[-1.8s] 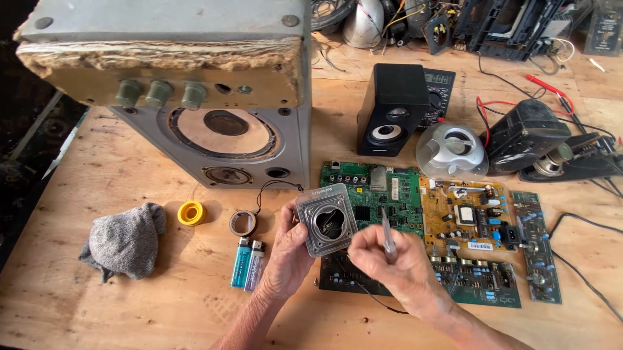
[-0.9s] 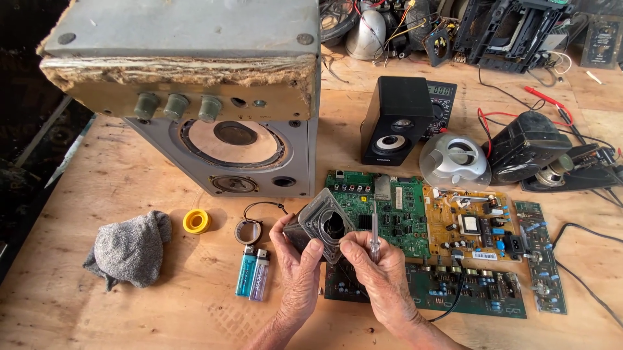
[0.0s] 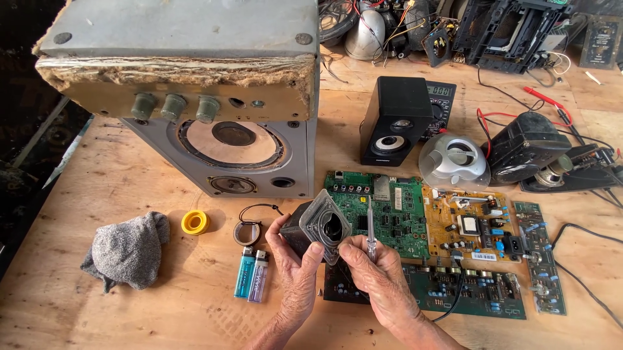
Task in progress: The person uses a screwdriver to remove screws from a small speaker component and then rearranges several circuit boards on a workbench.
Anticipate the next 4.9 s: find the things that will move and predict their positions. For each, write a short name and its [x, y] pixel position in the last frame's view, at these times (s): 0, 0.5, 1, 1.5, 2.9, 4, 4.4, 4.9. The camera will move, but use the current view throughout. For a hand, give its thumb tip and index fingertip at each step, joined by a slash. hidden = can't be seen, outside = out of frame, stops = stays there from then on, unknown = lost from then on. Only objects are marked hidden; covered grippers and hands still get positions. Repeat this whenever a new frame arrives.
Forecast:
small black speaker with square silver faceplate: [316, 227] [319, 227] [325, 229] [332, 216] [345, 225] stops
clear-handled screwdriver: [371, 230] [370, 233] [363, 237] [339, 245] [385, 256] [387, 260] stops
left hand: [317, 244]/[289, 219] [320, 246]/[293, 220] [330, 254]/[305, 219] [333, 239]/[315, 231] [334, 251]/[333, 209] [333, 253]/[334, 213] stops
right hand: [344, 249]/[342, 256] [342, 250]/[350, 257] [338, 253]/[353, 262] [332, 242]/[340, 244] [407, 265]/[404, 253] [407, 270]/[408, 257] [409, 270]/[407, 258] [405, 268]/[405, 257]

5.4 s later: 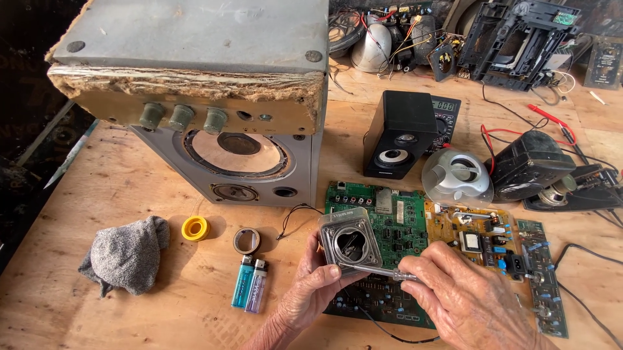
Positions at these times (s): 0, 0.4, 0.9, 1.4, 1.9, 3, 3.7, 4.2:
clear-handled screwdriver: [391, 273] [386, 276] [378, 276] [361, 275] hidden hidden hidden hidden
right hand: [407, 284]/[405, 270] [405, 285]/[408, 278] [414, 279]/[398, 264] [394, 277]/[380, 280] [378, 277]/[374, 267] [367, 280]/[392, 287] [366, 262]/[373, 263] [364, 264]/[372, 263]

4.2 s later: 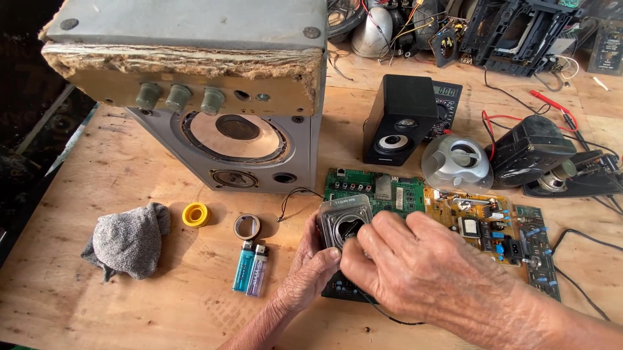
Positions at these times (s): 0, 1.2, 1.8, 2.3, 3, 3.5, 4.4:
small black speaker with square silver faceplate: [344, 222] [343, 222] [341, 221] [342, 222] [342, 223] [308, 218] [232, 243]
clear-handled screwdriver: hidden hidden hidden hidden hidden [388, 297] [305, 301]
left hand: [337, 251]/[337, 211] [334, 248]/[335, 210] [331, 245]/[332, 208] [332, 245]/[331, 206] [330, 247]/[330, 203] [299, 247]/[291, 193] [225, 273]/[216, 228]
right hand: [361, 244]/[369, 243] [362, 252]/[385, 260] [358, 246]/[374, 254] [372, 253]/[386, 268] [364, 258]/[383, 270] [391, 299]/[387, 294] [316, 278]/[315, 280]

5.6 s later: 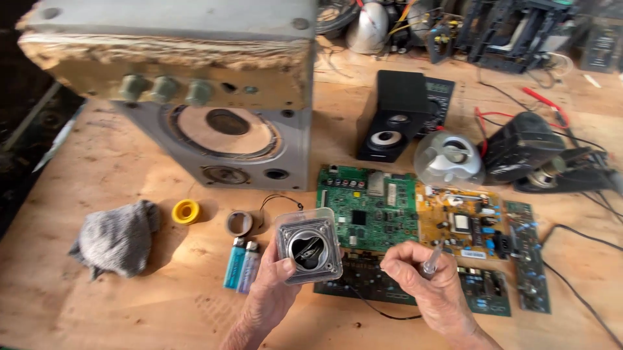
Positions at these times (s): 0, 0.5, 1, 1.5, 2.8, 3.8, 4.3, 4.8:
small black speaker with square silver faceplate: [308, 247] [352, 237] [344, 236] [332, 233] [315, 224] [327, 221] [330, 222] [332, 226]
clear-handled screwdriver: [431, 261] [424, 265] [405, 261] [384, 236] [385, 246] [345, 242] [354, 242] [360, 238]
left hand: [293, 260]/[308, 220] [344, 254]/[336, 202] [335, 253]/[327, 207] [328, 250]/[313, 203] [316, 243]/[298, 205] [333, 250]/[303, 205] [335, 251]/[303, 203] [341, 254]/[310, 211]
right hand: [391, 263]/[385, 269] [380, 255]/[379, 258] [367, 253]/[371, 259] [361, 243]/[371, 250] [410, 259]/[405, 249] [344, 251]/[354, 242] [350, 252]/[355, 242] [350, 252]/[355, 249]

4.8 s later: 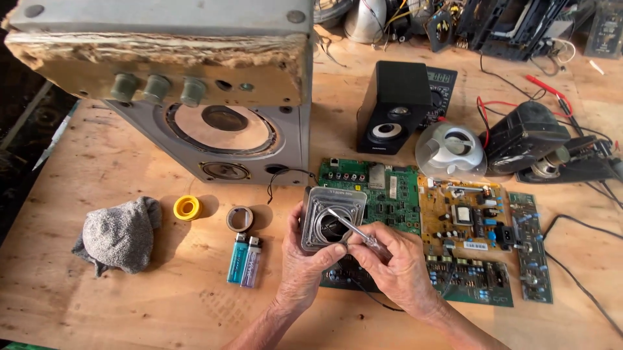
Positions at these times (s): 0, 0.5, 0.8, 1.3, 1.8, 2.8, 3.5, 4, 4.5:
small black speaker with square silver faceplate: [332, 221] [346, 197] [351, 197] [353, 193] [339, 191] [343, 198] [342, 201] [341, 201] [335, 202]
clear-handled screwdriver: [359, 232] [383, 199] [388, 195] [392, 204] [471, 229] [422, 250] [412, 243] [414, 251] [409, 247]
left hand: [341, 249]/[309, 206] [357, 223]/[349, 195] [360, 222]/[338, 186] [361, 223]/[339, 187] [353, 216]/[331, 189] [361, 230]/[326, 190] [364, 227]/[317, 187] [363, 228]/[311, 186] [358, 226]/[304, 185]
right hand: [350, 247]/[355, 244] [361, 228]/[371, 219] [370, 224]/[369, 198] [387, 223]/[387, 216] [482, 251]/[472, 224] [432, 263]/[424, 246] [449, 255]/[421, 244] [427, 260]/[422, 246] [423, 252]/[422, 248]

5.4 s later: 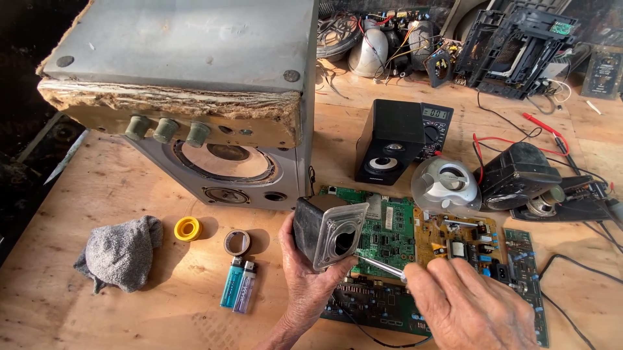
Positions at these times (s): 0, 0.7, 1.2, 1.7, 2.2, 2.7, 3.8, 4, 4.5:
small black speaker with square silver faceplate: [328, 232] [327, 232] [328, 231] [326, 229] [325, 230] [334, 229] [333, 263] [344, 286] [381, 304]
clear-handled screwdriver: [397, 272] [393, 272] [388, 271] [394, 272] [403, 273] [394, 272] [448, 255] [415, 249] [413, 249]
left hand: [353, 259]/[300, 215] [352, 259]/[301, 214] [353, 258]/[302, 215] [352, 256]/[298, 213] [354, 255]/[297, 214] [357, 257]/[307, 215] [310, 267]/[348, 248] [322, 308]/[332, 246] [365, 334]/[366, 265]
right hand: [430, 264]/[417, 269] [410, 270]/[409, 274] [400, 289]/[403, 276] [410, 283]/[406, 273] [406, 277]/[415, 285] [411, 286]/[411, 268] [434, 274]/[416, 276] [403, 269]/[387, 259] [383, 257]/[381, 253]

